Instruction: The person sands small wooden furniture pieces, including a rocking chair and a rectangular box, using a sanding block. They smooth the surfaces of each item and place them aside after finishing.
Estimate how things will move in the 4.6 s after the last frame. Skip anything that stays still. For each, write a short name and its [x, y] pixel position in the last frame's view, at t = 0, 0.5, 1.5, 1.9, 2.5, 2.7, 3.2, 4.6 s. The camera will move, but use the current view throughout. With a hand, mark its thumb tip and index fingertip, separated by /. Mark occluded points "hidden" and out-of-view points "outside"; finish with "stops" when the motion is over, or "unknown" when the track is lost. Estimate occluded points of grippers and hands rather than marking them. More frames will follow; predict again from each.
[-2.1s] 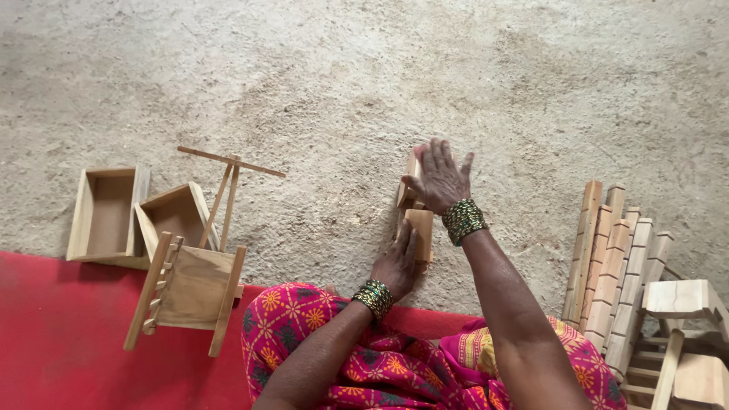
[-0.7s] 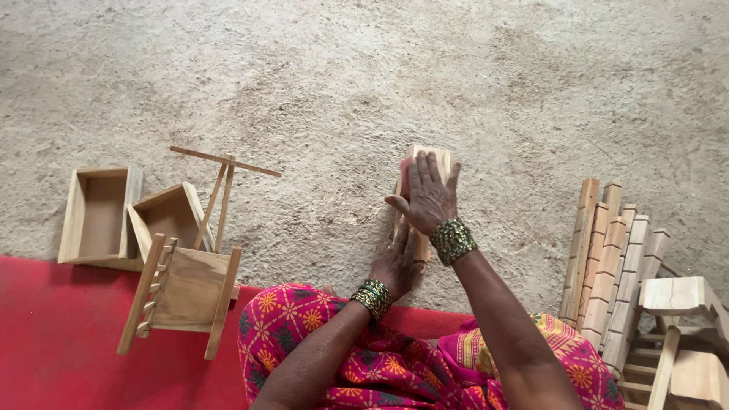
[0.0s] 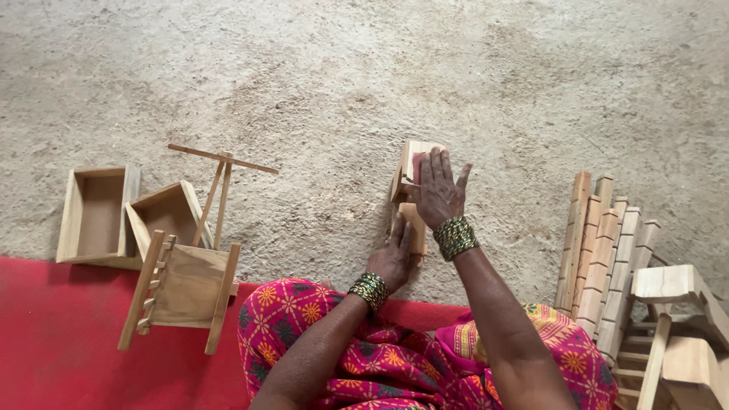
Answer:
small reddish sandpaper piece: [419, 166] [405, 237] [401, 234] [413, 236] [430, 241] hidden hidden hidden
left hand: [418, 256]/[410, 216] [405, 257]/[399, 236] [391, 239]/[388, 226] [403, 243]/[393, 224] [405, 239]/[396, 221] [388, 223]/[393, 224] [373, 216]/[378, 225] [412, 231]/[401, 227]
right hand: [401, 178]/[421, 145] [398, 242]/[408, 215] [398, 248]/[396, 222] [411, 193]/[423, 175] [429, 235]/[437, 218] [386, 243]/[409, 210] [411, 224]/[398, 182] [408, 228]/[436, 196]

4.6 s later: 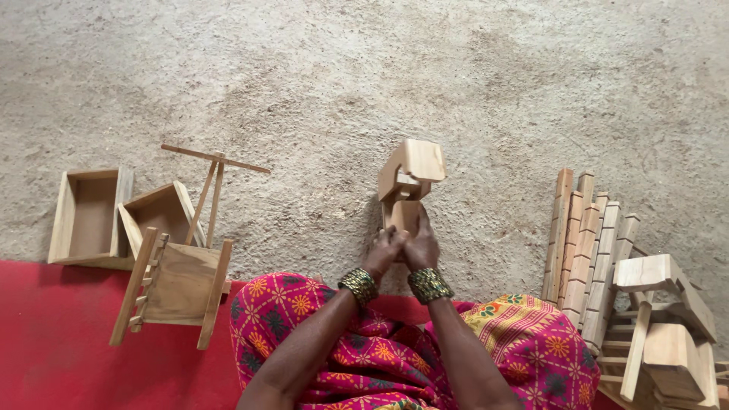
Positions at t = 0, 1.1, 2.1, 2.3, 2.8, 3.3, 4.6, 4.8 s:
wooden toy truck: [407, 196] [533, 213] stops
wooden toy cart with T-shaped handle: [179, 280] [179, 280] [179, 280] [179, 279] [182, 276] [200, 192] [371, 234] [374, 241]
left hand: [403, 230]/[393, 227] [563, 258]/[540, 245] [253, 210]/[233, 200] [239, 246]/[203, 240] [229, 268]/[215, 263] [246, 215]/[240, 213] [346, 208]/[336, 221] [355, 213]/[347, 234]
right hand: [399, 227]/[426, 196] [532, 227]/[551, 214] [411, 255]/[405, 239] [406, 259]/[400, 243] [410, 260]/[402, 244] [407, 256]/[402, 241] [417, 252]/[414, 234] [422, 250]/[419, 233]

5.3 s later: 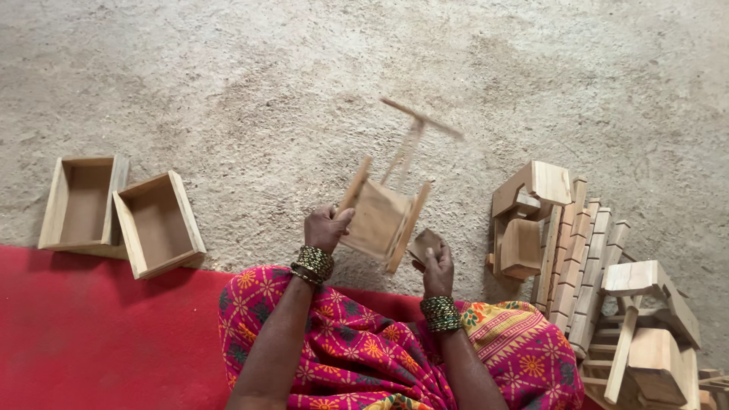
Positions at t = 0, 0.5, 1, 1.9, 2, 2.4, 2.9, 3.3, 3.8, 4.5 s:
wooden toy cart with T-shaped handle: [377, 216] [388, 239] [388, 241] [392, 230] [394, 231] [398, 232] [397, 232] [400, 233] [396, 232] [398, 226]
small reddish sandpaper piece: [425, 245] [441, 236] [417, 245] [394, 217] hidden hidden hidden hidden hidden hidden
left hand: [352, 212]/[342, 224] [371, 230]/[361, 246] [379, 229]/[360, 227] [391, 229]/[361, 211] [391, 232]/[367, 217] [394, 239]/[382, 232] [395, 237]/[380, 235] [394, 242]/[378, 230] [393, 239]/[382, 226] [390, 226]/[374, 221]
right hand: [428, 246]/[433, 231] [442, 242]/[450, 223] [423, 256]/[416, 230] [398, 213]/[394, 204] [390, 238]/[390, 217] [376, 234]/[382, 205] [374, 232]/[377, 202] [380, 238]/[385, 210] [378, 245]/[380, 216] [385, 260]/[381, 235]

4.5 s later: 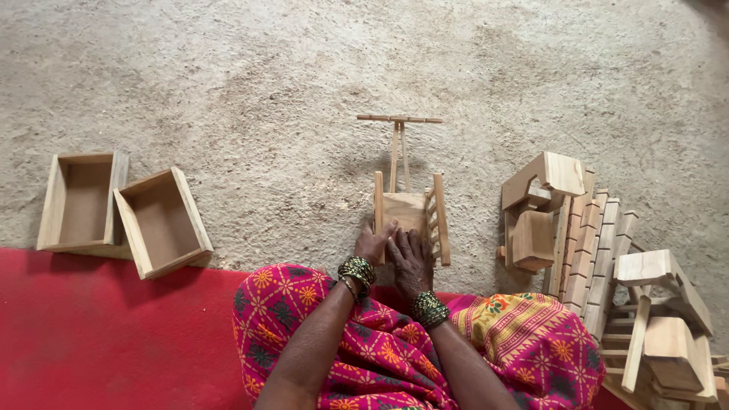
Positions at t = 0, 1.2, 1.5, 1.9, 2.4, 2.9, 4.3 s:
left hand: [396, 221]/[378, 216] [398, 225]/[383, 223] [398, 228]/[380, 219] [399, 227]/[387, 221] [399, 225]/[386, 228] [399, 224]/[388, 229] [399, 214]/[382, 226]
right hand: [392, 255]/[387, 230] [386, 219]/[390, 189] [372, 220]/[377, 186] [381, 231]/[385, 203] [382, 216]/[395, 186] [388, 238]/[394, 207] [394, 253]/[388, 234]

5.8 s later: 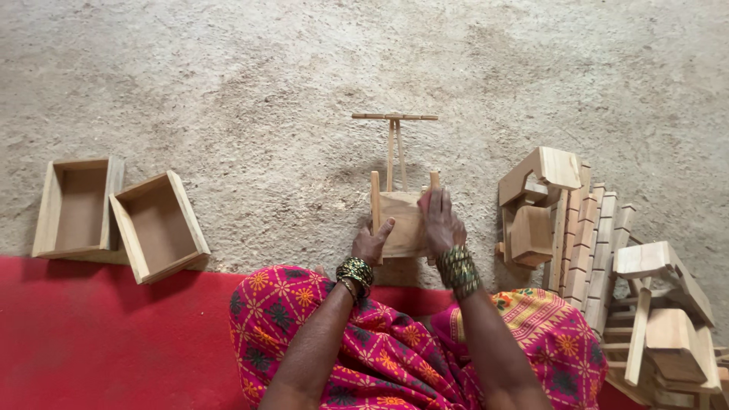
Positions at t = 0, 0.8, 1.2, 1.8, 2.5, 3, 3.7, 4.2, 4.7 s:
small reddish sandpaper piece: [424, 203] [365, 185] [375, 210] [390, 247] [399, 219] [390, 195] hidden hidden hidden
left hand: [394, 219]/[376, 219] [388, 213]/[386, 200] [348, 205]/[382, 203] [384, 209]/[376, 203] [389, 219]/[379, 225] [390, 222]/[379, 216] [388, 217]/[380, 214] [391, 218]/[379, 212] [396, 224]/[381, 214]
right hand: [436, 211]/[438, 186] [379, 183]/[363, 161] [371, 224]/[364, 197] [404, 254]/[394, 231] [380, 239]/[388, 209] [377, 210]/[382, 180] [378, 260]/[380, 229] [384, 255]/[386, 223] [386, 252]/[384, 229]

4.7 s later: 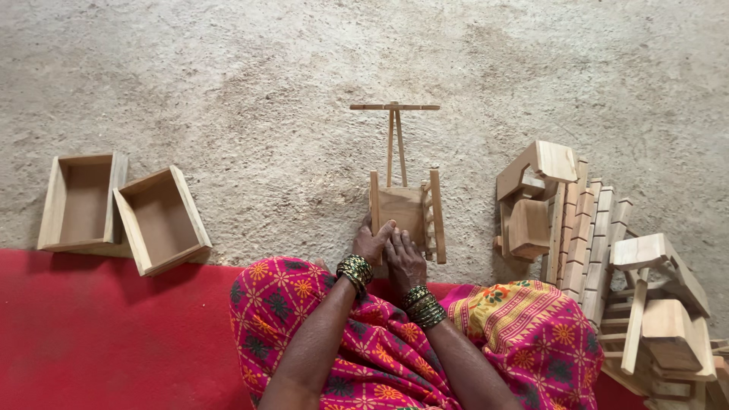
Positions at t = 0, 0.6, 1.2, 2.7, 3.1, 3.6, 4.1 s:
small reddish sandpaper piece: hidden [389, 243] [393, 242] [403, 231] stops
left hand: [395, 220]/[380, 210] [395, 220]/[377, 210] [394, 219]/[378, 208] [394, 237]/[396, 220] [390, 237]/[393, 226] stops
right hand: [386, 248]/[384, 225] [398, 244]/[398, 227] [406, 238]/[406, 223] [411, 233]/[410, 216] [521, 319]/[553, 279] [563, 352]/[574, 350] [528, 251]/[531, 250]

